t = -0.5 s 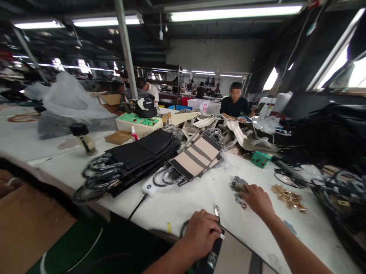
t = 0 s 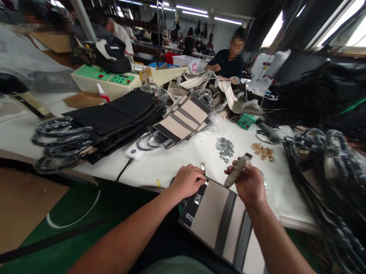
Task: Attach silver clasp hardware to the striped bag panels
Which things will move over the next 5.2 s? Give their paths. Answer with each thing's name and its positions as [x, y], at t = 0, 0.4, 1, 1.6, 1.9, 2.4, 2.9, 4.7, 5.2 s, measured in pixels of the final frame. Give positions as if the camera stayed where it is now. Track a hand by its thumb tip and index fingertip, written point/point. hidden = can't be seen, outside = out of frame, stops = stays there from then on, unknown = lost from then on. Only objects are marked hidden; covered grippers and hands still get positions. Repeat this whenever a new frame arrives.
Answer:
beige and black striped bag panel: [226, 225] [226, 224] [228, 226] [225, 222] [225, 222] [225, 225] [225, 222] [229, 216] outside
tape-wrapped hand tool: [237, 171] [223, 181] [213, 179] [218, 178] [218, 177] [216, 170] [220, 175] [229, 148] [229, 148]
left hand: [203, 179]/[207, 182] [204, 180]/[207, 181] [200, 181]/[206, 177] [203, 181]/[204, 177] [202, 181]/[204, 177] [204, 182]/[200, 180] [201, 180]/[203, 179] [214, 178]/[208, 177] unknown
right hand: [245, 161]/[239, 160] [238, 166]/[235, 177] [215, 170]/[216, 183] [217, 163]/[219, 177] [216, 164]/[218, 178] [201, 161]/[206, 174] [211, 163]/[214, 177] [211, 186]/[220, 167] outside

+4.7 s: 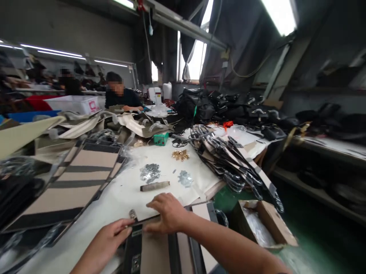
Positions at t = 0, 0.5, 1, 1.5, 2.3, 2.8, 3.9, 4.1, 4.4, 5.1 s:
beige and black striped bag panel: [172, 247] [225, 234] [312, 175] [257, 169] [264, 155] [253, 165] [216, 159] [220, 154] [219, 152] [216, 143]
stack of striped bag panels with handles: [232, 160] [232, 160] [232, 160] [232, 160] [232, 160] [226, 156] [217, 164] [219, 163] [218, 160] [213, 153]
right hand: [143, 236]/[146, 205] [226, 196]/[222, 198] [292, 146]/[288, 150] [245, 148]/[246, 153] [257, 137]/[253, 145] [240, 142]/[238, 148] [216, 139]/[221, 143] [217, 138]/[221, 140] [213, 135]/[218, 138] unknown

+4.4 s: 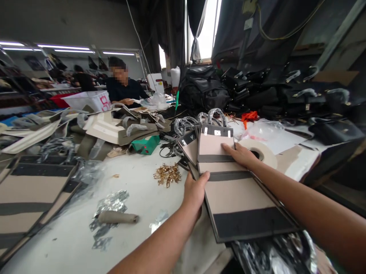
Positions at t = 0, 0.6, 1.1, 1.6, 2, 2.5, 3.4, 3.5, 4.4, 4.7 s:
beige and black striped bag panel: [232, 183] [227, 164] [223, 151] [198, 191] stops
beige and black striped bag panel: [29, 202] [29, 202] [29, 202] [29, 202] [29, 202] [47, 213] outside outside outside outside
stack of striped bag panels with handles: [229, 190] [220, 179] [213, 170] [207, 175] stops

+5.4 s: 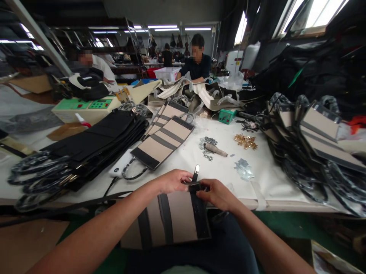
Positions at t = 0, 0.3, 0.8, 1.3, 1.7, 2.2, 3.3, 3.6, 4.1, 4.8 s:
beige and black striped bag panel: [165, 218] [162, 222] [160, 223] [159, 215] [160, 217] [159, 214] [154, 215] [154, 212] [153, 212] [158, 218]
small silver backing plate: hidden hidden hidden hidden hidden hidden hidden hidden [232, 156] [198, 181]
left hand: [192, 193]/[198, 183] [188, 196]/[197, 185] [184, 193]/[195, 188] [188, 188]/[196, 182] [187, 186]/[190, 180] [187, 203]/[190, 187] [186, 199]/[191, 187] [184, 200]/[190, 186] [185, 200]/[189, 185] [188, 202]/[189, 185]
right hand: [200, 194]/[199, 193] [199, 197]/[199, 199] [193, 194]/[192, 199] [196, 188]/[198, 192] [199, 190]/[200, 184] [199, 190]/[197, 187] [197, 193]/[193, 183] [209, 179]/[206, 175] [231, 155]/[232, 157] [201, 177]/[204, 174]

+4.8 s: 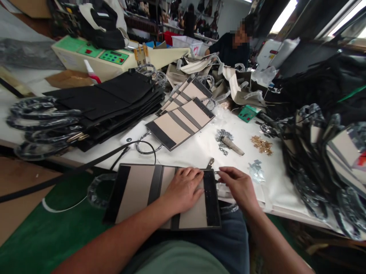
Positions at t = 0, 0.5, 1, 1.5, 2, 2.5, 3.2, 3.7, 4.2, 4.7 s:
tape-wrapped hand tool: [233, 146] [233, 146] [233, 146] [233, 146] [228, 139] [228, 149] [228, 169] [231, 166] [220, 170] [215, 167]
beige and black striped bag panel: [166, 196] [166, 198] [167, 196] [164, 198] [168, 189] [166, 196] stops
small silver backing plate: [217, 173] [206, 176] [206, 174] [208, 177] [208, 174] [208, 174] [208, 175] [208, 175] hidden hidden
left hand: [203, 190]/[206, 175] [204, 190]/[206, 175] [204, 189]/[207, 176] [204, 178]/[207, 176] [202, 174]/[207, 174] stops
right hand: [223, 170]/[223, 168] [209, 176]/[207, 176] [209, 176]/[207, 176] [212, 179]/[210, 181] [228, 143]/[229, 140] unknown

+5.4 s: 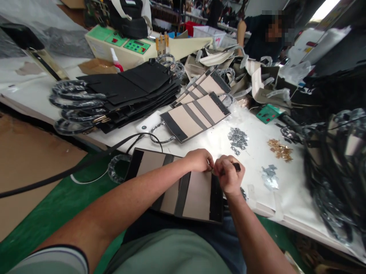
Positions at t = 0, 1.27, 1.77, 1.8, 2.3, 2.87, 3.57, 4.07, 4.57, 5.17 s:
tape-wrapped hand tool: [230, 167] hidden hidden hidden hidden [231, 234] [256, 201] [257, 185] [258, 171] [236, 194]
beige and black striped bag panel: [174, 185] hidden hidden hidden [191, 191] [182, 183] [184, 182] [186, 183] [181, 185] [177, 182]
small silver backing plate: hidden hidden hidden hidden [221, 163] [219, 166] [223, 167] [221, 167] [219, 172] [218, 170]
left hand: [210, 171]/[213, 170] [185, 158]/[186, 154] unknown

